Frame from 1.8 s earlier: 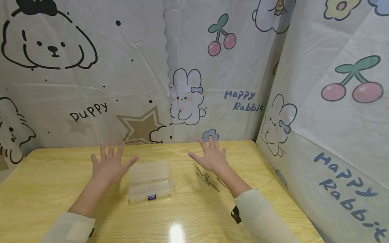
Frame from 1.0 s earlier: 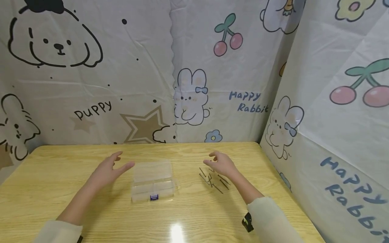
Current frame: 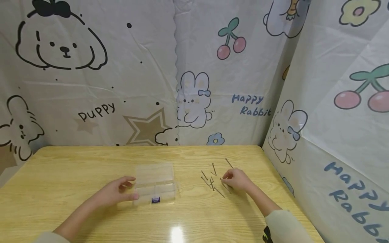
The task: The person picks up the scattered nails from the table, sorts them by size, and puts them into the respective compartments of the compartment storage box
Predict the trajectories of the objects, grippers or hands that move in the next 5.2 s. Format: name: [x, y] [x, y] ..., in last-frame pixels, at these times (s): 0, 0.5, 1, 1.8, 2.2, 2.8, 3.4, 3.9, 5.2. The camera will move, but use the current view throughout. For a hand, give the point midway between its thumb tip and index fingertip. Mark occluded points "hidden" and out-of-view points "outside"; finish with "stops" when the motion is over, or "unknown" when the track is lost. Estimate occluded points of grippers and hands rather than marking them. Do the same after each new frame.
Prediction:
long metal nail: [226, 188] [226, 188] [227, 189] [226, 187] [225, 186] [218, 182] [206, 180] [194, 179] [163, 183]
right hand: [221, 178] [226, 182] [225, 186] [226, 186] [225, 184] [219, 181] [208, 180] [195, 178] [166, 182]

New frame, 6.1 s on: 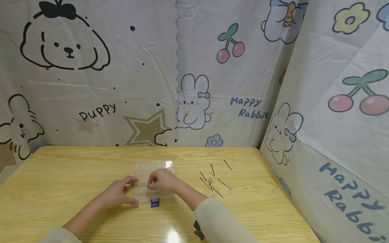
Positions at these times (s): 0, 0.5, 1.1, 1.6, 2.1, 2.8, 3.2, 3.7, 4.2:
right hand: [151, 185] [149, 186] [148, 185] [147, 185] [147, 184] [163, 179] [180, 176] [202, 179] [213, 187]

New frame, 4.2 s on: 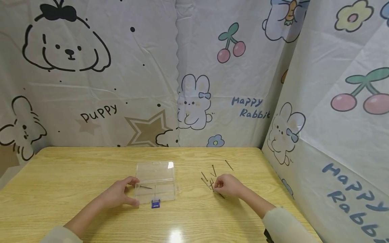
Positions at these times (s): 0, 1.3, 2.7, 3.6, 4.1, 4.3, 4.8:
long metal nail: [220, 194] [218, 193] [206, 185] [194, 185] [184, 186] [180, 185] [171, 185]
right hand: [214, 187] [222, 192] [210, 185] [198, 184] [189, 185] [186, 184] [178, 184]

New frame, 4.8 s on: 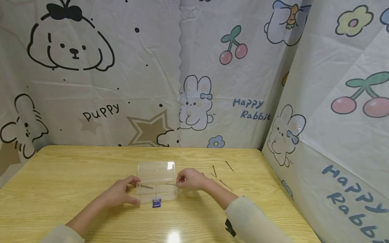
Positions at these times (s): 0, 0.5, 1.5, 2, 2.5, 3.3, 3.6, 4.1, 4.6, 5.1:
long metal nail: [172, 184] [163, 183] [147, 185] stops
right hand: [179, 183] [169, 183] [154, 185] [153, 185] [153, 185] [153, 185] [153, 185] [156, 180] [169, 176] [186, 172]

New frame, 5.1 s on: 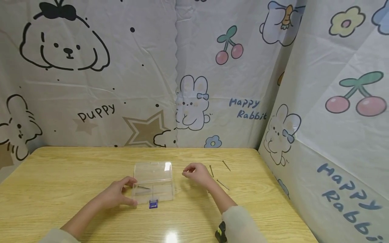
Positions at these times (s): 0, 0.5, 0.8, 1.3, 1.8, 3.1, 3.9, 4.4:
long metal nail: [202, 176] [202, 176] [202, 176] [202, 177] [201, 176] [182, 179] [166, 182] [156, 183]
right hand: [183, 172] [200, 172] [203, 175] [204, 178] [205, 177] [187, 179] [172, 182] [163, 184]

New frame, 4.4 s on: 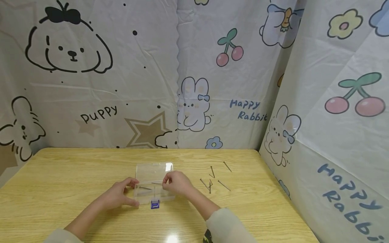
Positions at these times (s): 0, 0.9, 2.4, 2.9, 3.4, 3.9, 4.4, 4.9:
long metal nail: [157, 183] [146, 186] [145, 189] stops
right hand: [165, 184] [153, 186] [162, 181] [180, 178] [198, 181] [208, 187] [210, 190] [212, 189]

